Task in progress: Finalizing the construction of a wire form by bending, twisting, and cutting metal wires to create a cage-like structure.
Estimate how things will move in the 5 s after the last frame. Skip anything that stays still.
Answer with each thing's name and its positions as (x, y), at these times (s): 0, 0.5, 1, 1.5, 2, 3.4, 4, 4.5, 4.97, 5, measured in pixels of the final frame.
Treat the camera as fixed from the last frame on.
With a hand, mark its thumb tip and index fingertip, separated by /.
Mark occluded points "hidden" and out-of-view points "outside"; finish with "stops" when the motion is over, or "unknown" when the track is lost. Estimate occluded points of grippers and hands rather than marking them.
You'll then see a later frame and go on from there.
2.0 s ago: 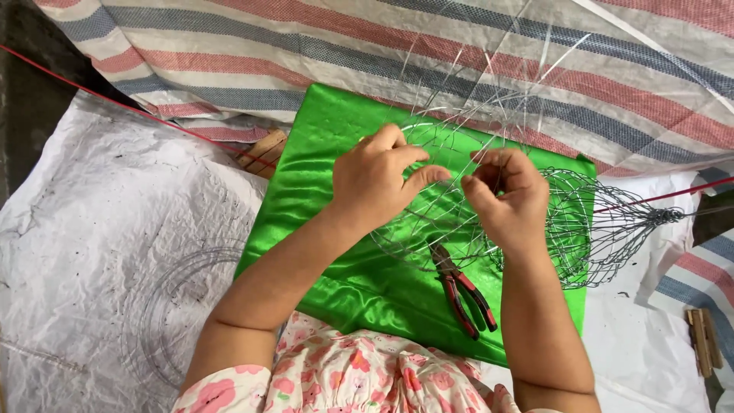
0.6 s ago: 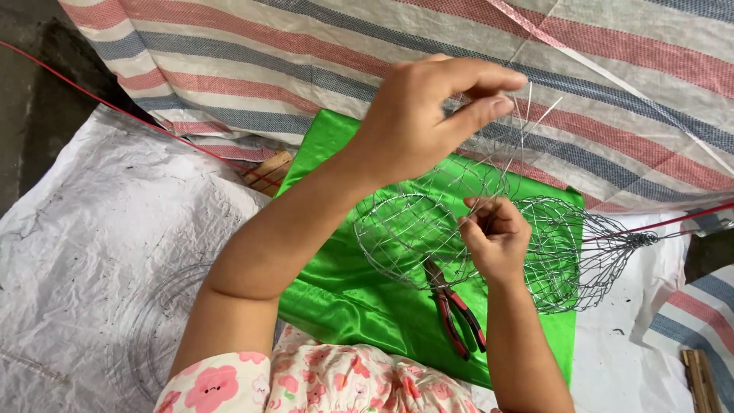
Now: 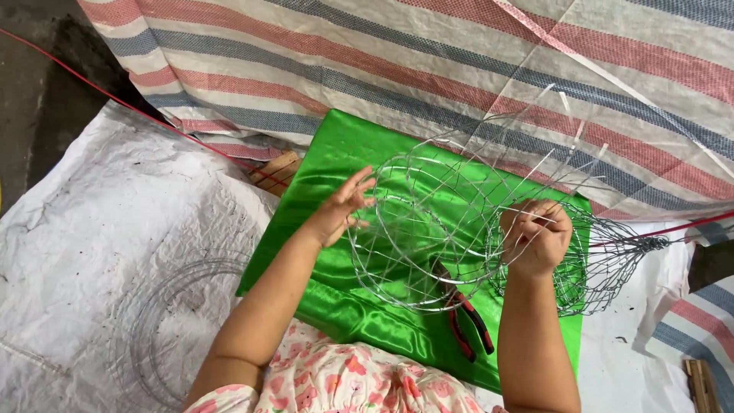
open wire basket with loose wire ends: (434, 220) (428, 203) (424, 213) (420, 198) (415, 196) (428, 196) (427, 194) (427, 192) (420, 196) (420, 196)
left hand: (370, 188)/(371, 166) (361, 199)/(356, 172) (360, 202)/(362, 182) (405, 223)/(408, 214) (403, 232)/(399, 214) (417, 228)/(417, 225) (419, 231)/(418, 230) (419, 229)/(417, 229) (439, 227)/(445, 206) (437, 225)/(444, 203)
right hand: (520, 226)/(532, 221) (537, 183)/(541, 161) (465, 247)/(481, 214) (431, 242)/(457, 234) (438, 248)/(459, 238) (444, 237)/(445, 234) (440, 236)/(439, 230) (446, 234)/(444, 229) (435, 245)/(438, 227) (436, 245)/(439, 225)

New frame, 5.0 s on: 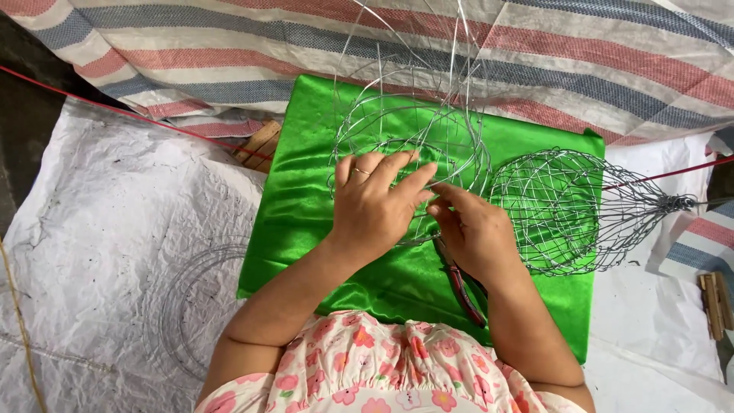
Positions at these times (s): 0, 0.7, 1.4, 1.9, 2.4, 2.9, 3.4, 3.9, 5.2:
open wire basket with loose wire ends: (409, 157) (401, 162) (408, 174) (422, 171) (414, 171) (409, 178) (397, 180) (398, 175) (390, 175)
left hand: (431, 188)/(437, 162) (388, 145)/(404, 135) (312, 148)/(310, 141) (410, 181)/(407, 168) (417, 157)/(419, 159) (402, 168)/(412, 169) (399, 181)/(423, 179) (347, 136)/(351, 133) (370, 132)/(372, 131)
right hand: (434, 208)/(435, 186) (432, 193)/(426, 181) (466, 197)/(461, 192) (482, 192)/(483, 192) (471, 197)/(473, 196) (464, 201)/(463, 201) (456, 207)/(456, 208) (463, 201)/(463, 205) (448, 205)/(448, 210)

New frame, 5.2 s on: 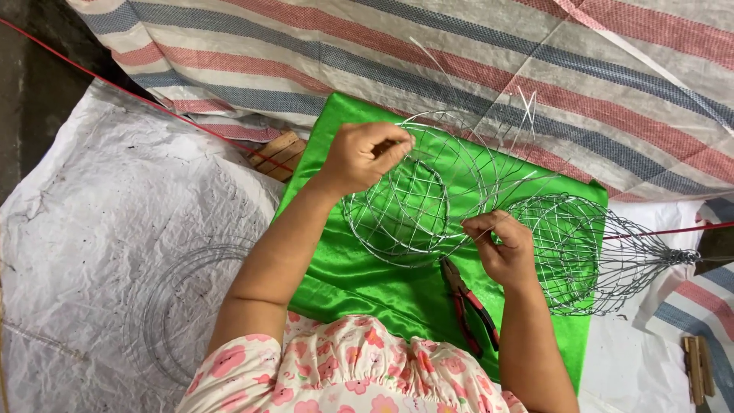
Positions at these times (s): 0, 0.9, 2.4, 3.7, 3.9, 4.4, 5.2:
open wire basket with loose wire ends: (419, 187) (416, 179) (430, 176) (434, 166) (440, 165) (431, 162) (426, 158)
left hand: (409, 145)/(412, 144) (437, 173)/(439, 120) (393, 150)/(366, 113) (437, 216)/(435, 190) (438, 220)/(441, 198) (432, 213)/(423, 194) (411, 189)/(427, 173)
right hand: (467, 224)/(466, 228) (438, 213)/(448, 192) (468, 185)/(469, 183) (467, 215)/(474, 203) (453, 199)/(458, 185) (441, 167)/(454, 151) (432, 194)/(431, 173)

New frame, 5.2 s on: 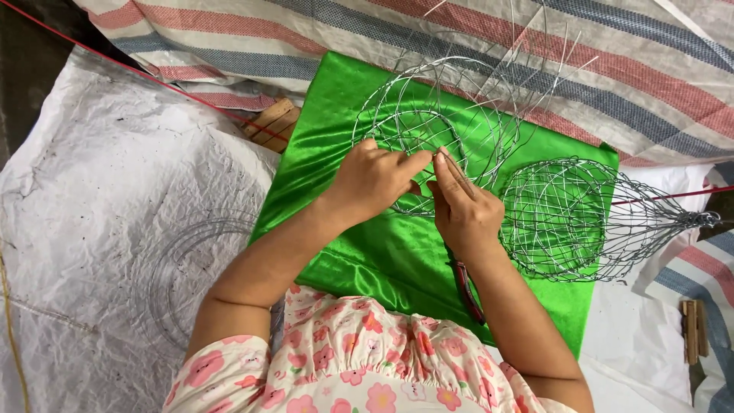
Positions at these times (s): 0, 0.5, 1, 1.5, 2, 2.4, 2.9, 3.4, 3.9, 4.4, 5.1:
open wire basket with loose wire ends: (428, 135) (429, 135) (433, 133) (432, 130) (426, 132) (422, 127) (428, 120) (432, 122) stops
left hand: (411, 169)/(430, 152) (417, 177)/(429, 162) (414, 165)/(426, 166) (417, 161)/(431, 163) (411, 168)/(429, 170) (415, 168)/(428, 168) (428, 177)/(444, 146) (434, 176)/(443, 149) (439, 176)/(452, 152) (443, 187)/(447, 154) (448, 186)/(452, 147)
right hand: (435, 176)/(434, 154) (439, 179)/(430, 144) (440, 170)/(449, 134) (450, 167)/(450, 126) (439, 165)/(442, 141) (439, 167)/(433, 149) (440, 199)/(443, 170) (443, 192)/(441, 170) (444, 194)/(440, 170) (441, 195)/(441, 195) (442, 197)/(443, 195)

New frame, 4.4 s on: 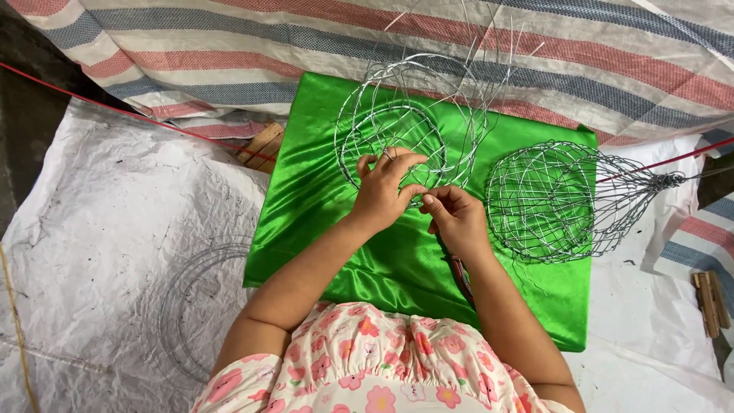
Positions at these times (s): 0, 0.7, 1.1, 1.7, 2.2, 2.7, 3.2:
left hand: (425, 188)/(425, 156) (429, 186)/(426, 149) (419, 179)/(426, 153) (409, 175)/(400, 168) (411, 171)/(399, 171) (412, 181)/(399, 175) (404, 176)/(400, 176)
right hand: (426, 196)/(425, 196) (426, 198)/(427, 195) (425, 198)/(425, 187) (400, 193)/(401, 162) (400, 188)/(388, 187) (423, 184)/(418, 166) (470, 230)/(473, 212)

